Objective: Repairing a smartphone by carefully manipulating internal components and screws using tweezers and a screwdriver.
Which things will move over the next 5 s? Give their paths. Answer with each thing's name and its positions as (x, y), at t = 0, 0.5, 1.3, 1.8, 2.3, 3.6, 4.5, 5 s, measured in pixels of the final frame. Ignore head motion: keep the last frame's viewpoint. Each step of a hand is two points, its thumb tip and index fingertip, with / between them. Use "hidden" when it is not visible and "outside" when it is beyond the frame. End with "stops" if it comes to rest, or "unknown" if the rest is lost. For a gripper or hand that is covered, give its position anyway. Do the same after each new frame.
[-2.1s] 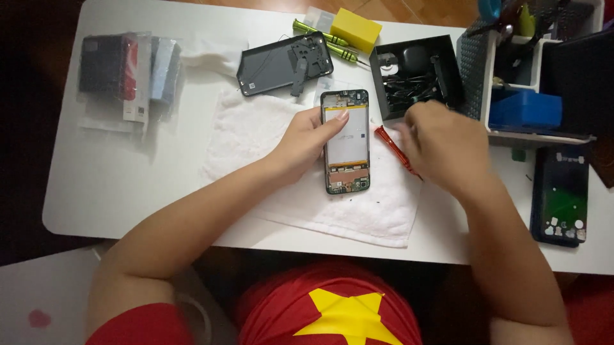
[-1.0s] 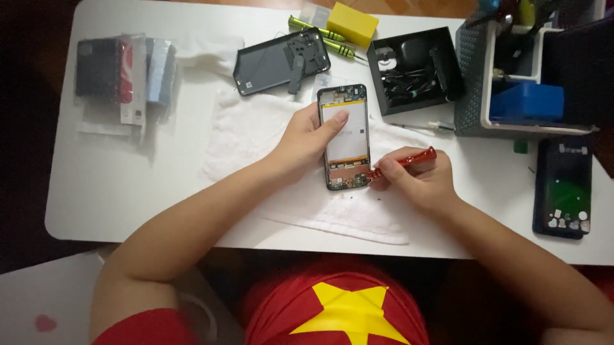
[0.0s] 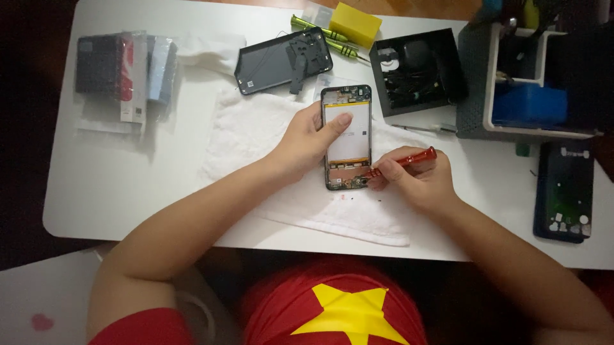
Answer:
opened smartphone with exposed battery: (347, 137) (346, 136) (339, 125) stops
red screwdriver: (398, 164) (420, 152) (416, 128) stops
small copper-colored component: (348, 182) (348, 182) (348, 182) (348, 182) (348, 182) (348, 182) (356, 170) (356, 170)
left hand: (350, 111)/(352, 108) (350, 109)/(353, 105) (337, 101)/(341, 104) (336, 103)/(339, 95) (335, 104)/(338, 96) (337, 104)/(337, 104) (339, 105)/(334, 99) (339, 107)/(332, 100)
right hand: (380, 162)/(375, 167) (402, 148)/(395, 169) (345, 194)/(342, 190) (517, 140)/(512, 146) (496, 152)/(491, 142) (369, 160)/(357, 163) stops

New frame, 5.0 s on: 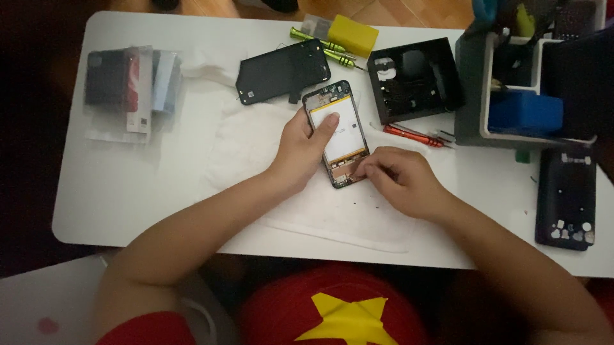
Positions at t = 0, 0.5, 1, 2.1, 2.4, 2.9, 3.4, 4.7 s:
small copper-colored component: (353, 177) (352, 177) (354, 178) (356, 189) stops
small black camera module: (366, 171) (366, 171) (366, 171) (366, 171) (367, 169) (369, 168) (372, 187) (369, 186)
right hand: (368, 164)/(358, 172) (370, 165)/(359, 171) (366, 178)/(361, 177) (378, 166)/(373, 162) (376, 165)/(371, 161) (376, 164)/(372, 163) (379, 178)/(375, 180) (370, 155)/(363, 154)

